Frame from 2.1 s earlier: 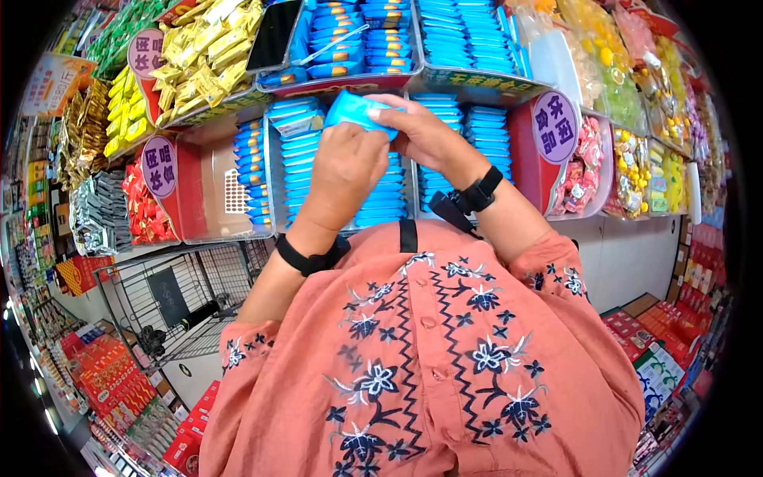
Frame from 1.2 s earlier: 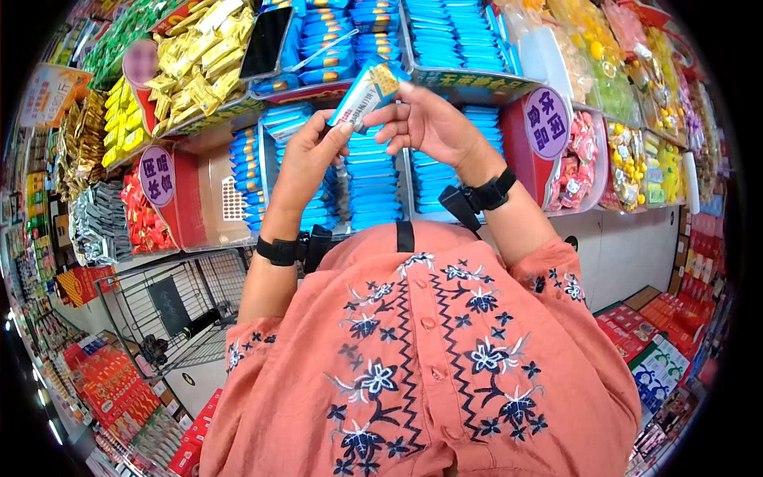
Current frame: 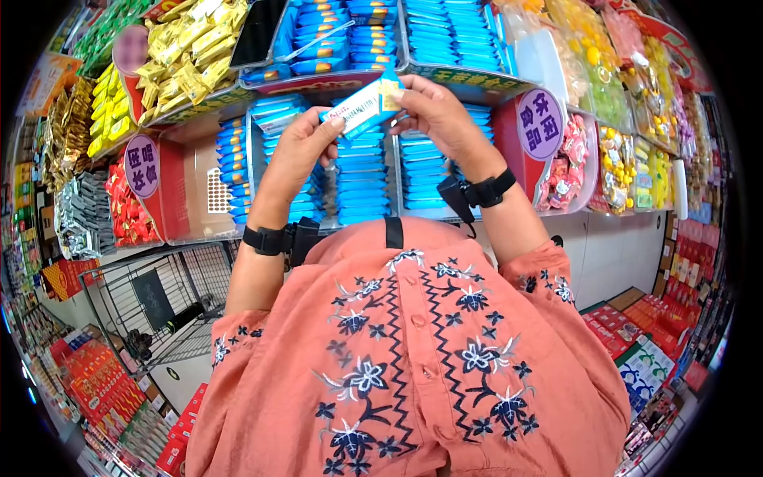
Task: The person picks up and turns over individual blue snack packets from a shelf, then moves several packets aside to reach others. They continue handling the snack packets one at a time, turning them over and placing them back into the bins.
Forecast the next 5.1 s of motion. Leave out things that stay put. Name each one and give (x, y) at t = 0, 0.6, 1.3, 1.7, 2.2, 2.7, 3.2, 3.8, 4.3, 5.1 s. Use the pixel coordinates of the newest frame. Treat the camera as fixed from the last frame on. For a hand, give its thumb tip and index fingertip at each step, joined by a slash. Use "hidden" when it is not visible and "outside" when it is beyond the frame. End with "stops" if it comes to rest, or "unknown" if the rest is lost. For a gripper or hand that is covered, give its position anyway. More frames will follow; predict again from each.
blue snack packet: (362, 107) (368, 114) (367, 121) (368, 125) (365, 138) (355, 154) (373, 146) (416, 141) (430, 130) (425, 139)
left hand: (339, 118)/(345, 122) (345, 120)/(344, 124) (345, 120)/(343, 120) (344, 120)/(343, 118) (334, 128)/(339, 125) (329, 147)/(333, 142) (342, 144)/(344, 137) (388, 139)/(384, 134) (372, 168)/(366, 162) (357, 177)/(351, 172)
right hand: (396, 92)/(383, 88) (398, 105)/(390, 93) (391, 120)/(388, 112) (385, 125)/(384, 121) (384, 134)/(382, 129) (375, 154)/(374, 146) (392, 142)/(388, 137) (431, 143)/(423, 133) (445, 136)/(442, 124) (438, 139)/(442, 128)

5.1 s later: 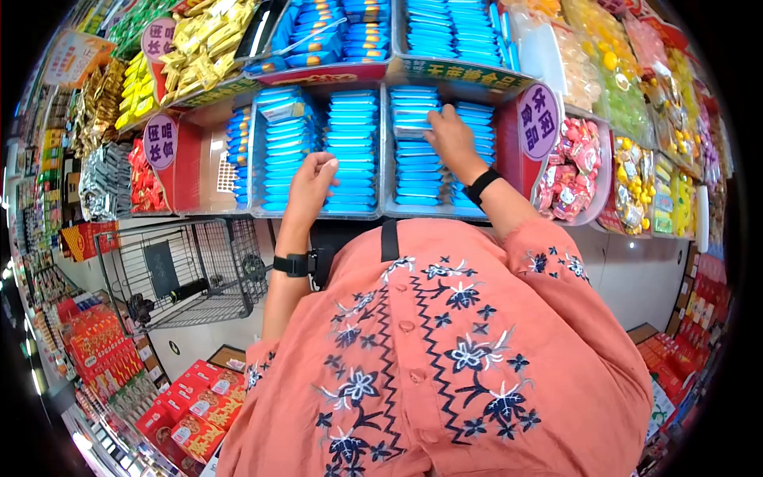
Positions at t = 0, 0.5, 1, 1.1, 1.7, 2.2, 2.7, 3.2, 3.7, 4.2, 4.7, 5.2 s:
blue snack packet: (284, 111) (284, 111) (285, 110) (287, 110) (356, 111) (378, 98) (378, 100) (411, 143) stops
left hand: (335, 161)/(334, 158) (287, 114)/(281, 101) (281, 120)/(280, 106) (283, 118)/(279, 106) (344, 106)/(351, 110) (349, 107)/(360, 113) (349, 109)/(357, 114) (398, 143)/(395, 135) (349, 142)/(344, 137) (292, 120)/(289, 116) (273, 109)/(269, 94) (284, 113)/(279, 107)
right hand: (429, 134)/(432, 122) (432, 135)/(440, 118) (435, 117)/(441, 108) (433, 115)/(438, 107) (373, 93)/(369, 98) (390, 93)/(385, 92) (392, 98)/(387, 94) (423, 144)/(420, 132) (418, 139)/(418, 127) (424, 141)/(425, 124) (437, 122)/(442, 116) (435, 112)/(437, 109)

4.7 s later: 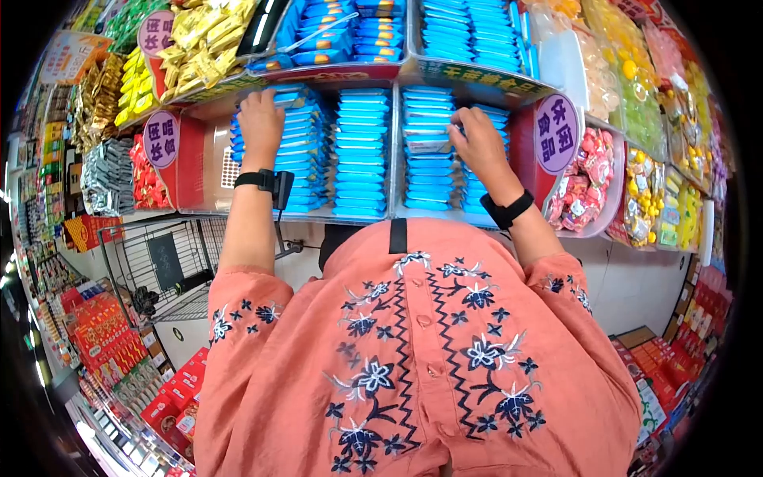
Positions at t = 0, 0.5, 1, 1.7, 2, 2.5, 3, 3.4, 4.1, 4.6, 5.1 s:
blue snack packet: (286, 99) (294, 101) (375, 121) (380, 122) (378, 125) (299, 158) (284, 157) (284, 157) (284, 157) (284, 157) hidden
blue snack packet: hidden hidden (287, 96) (287, 96) (287, 96) (287, 96) (286, 95) (288, 94) (339, 121) (305, 115) (285, 146)
left hand: (278, 108)/(274, 92) (290, 115)/(285, 108) (360, 118)/(365, 118) (357, 121)/(363, 123) (365, 131)/(366, 127) (289, 161)/(283, 158) (283, 103)/(278, 86) (283, 102)/(279, 91) (325, 113)/(330, 111) (291, 116)/(292, 113) (276, 148)/(267, 138)
right hand: (452, 130)/(457, 123) (451, 120)/(453, 116) (398, 102)/(390, 104) (402, 108)/(395, 104) (400, 117)/(395, 111) (423, 125)/(416, 126) (424, 126)/(417, 128) (422, 127)/(415, 129) (363, 109)/(358, 110) (388, 102)/(380, 101) (457, 141)/(459, 132)

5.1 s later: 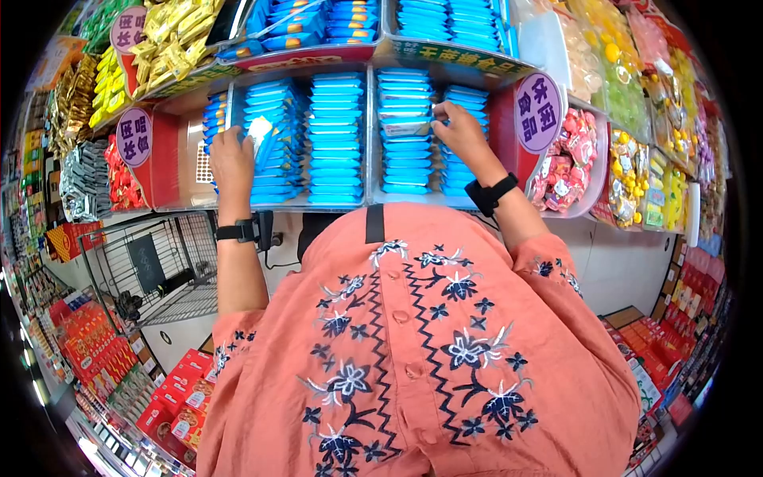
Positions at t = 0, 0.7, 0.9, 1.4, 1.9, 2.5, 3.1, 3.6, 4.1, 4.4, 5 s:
blue snack packet: (407, 128) (401, 109) (387, 104) (410, 125) stops
blue snack packet: hidden hidden hidden hidden (517, 43) (517, 43) (517, 43) hidden hidden hidden (523, 12)
left hand: (248, 137)/(238, 128) (320, 121)/(320, 113) (330, 109)/(336, 105) (327, 125)/(329, 120) (306, 140)/(310, 137) (305, 148)/(306, 145) (305, 159)/(306, 156) (303, 153)/(305, 148) (304, 153)/(305, 150) (306, 154)/(308, 150) (310, 153)/(312, 149)
right hand: (434, 122)/(437, 113) (440, 106)/(437, 103) (431, 98)/(428, 95) (436, 120)/(436, 118) (432, 124)/(433, 120) (424, 131)/(436, 109) (469, 32)/(475, 36) (502, 38)/(504, 38) (501, 46)/(500, 48) (496, 50)/(497, 52) (528, 22)/(535, 17)

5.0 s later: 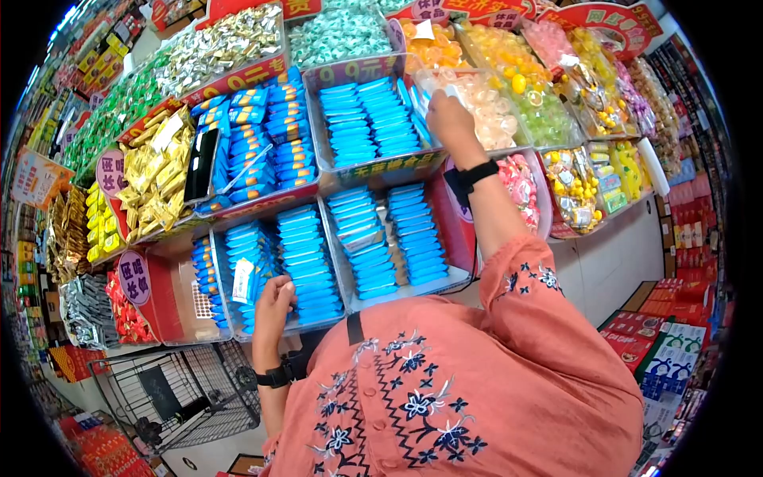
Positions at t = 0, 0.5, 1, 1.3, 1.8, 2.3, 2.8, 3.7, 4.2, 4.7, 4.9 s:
blue snack packet: (423, 104) (318, 174) (304, 207) (307, 210) (361, 250) (358, 250) (364, 249) (364, 249) (364, 249) (364, 249) hidden
blue snack packet: hidden hidden hidden hidden hidden hidden hidden (412, 110) (336, 195) (340, 212) (362, 239)
left hand: (289, 285)/(290, 281) (276, 232)/(285, 224) (275, 222)/(287, 217) (281, 222)/(291, 218) (305, 252)/(303, 248) (308, 258)/(308, 256) (305, 263)/(305, 261) (306, 265)/(307, 264) (293, 210)/(305, 206) (302, 219)/(309, 215) (301, 239)/(305, 237)
right hand: (430, 111)/(435, 101) (342, 173)/(337, 160) (327, 197)/(317, 186) (332, 202)/(319, 191) (378, 243)/(371, 234) (373, 245)/(369, 236) (377, 142)/(379, 135) (418, 108)/(419, 107) (353, 189)/(347, 185) (351, 205)/(345, 196) (373, 235)/(363, 223)

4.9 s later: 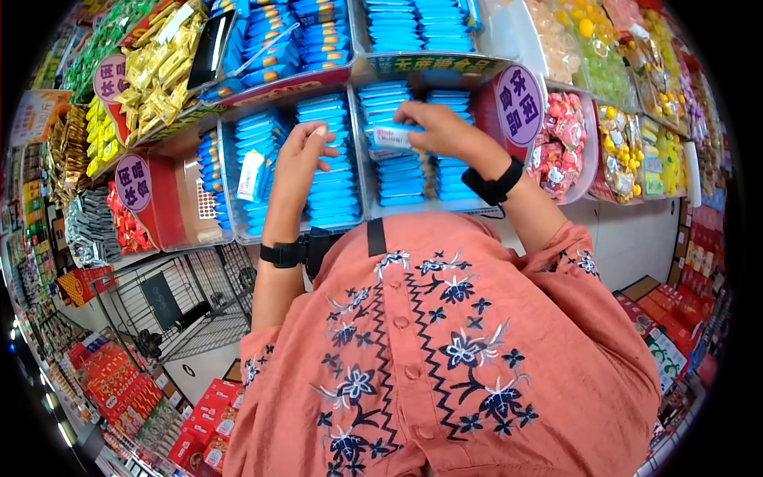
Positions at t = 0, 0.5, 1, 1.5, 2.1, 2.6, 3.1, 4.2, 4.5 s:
blue snack packet: (396, 137) (386, 158) (395, 159) (397, 157) (397, 154) (387, 154) (388, 154) (397, 156) (397, 156)
left hand: (323, 127)/(328, 126) (319, 149)/(324, 148) (321, 157)/(325, 157) (327, 167)/(329, 168) (324, 168)/(326, 168) (327, 167)/(328, 169) (327, 169)/(330, 171) (318, 170)/(323, 173) (318, 170)/(322, 174)
right hand: (410, 134)/(400, 120) (403, 158)/(395, 149) (406, 142)/(407, 128) (407, 164)/(422, 137) (410, 161)/(426, 137) (400, 158)/(396, 129) (401, 158)/(404, 130) (447, 49)/(449, 41) (448, 48)/(450, 41)

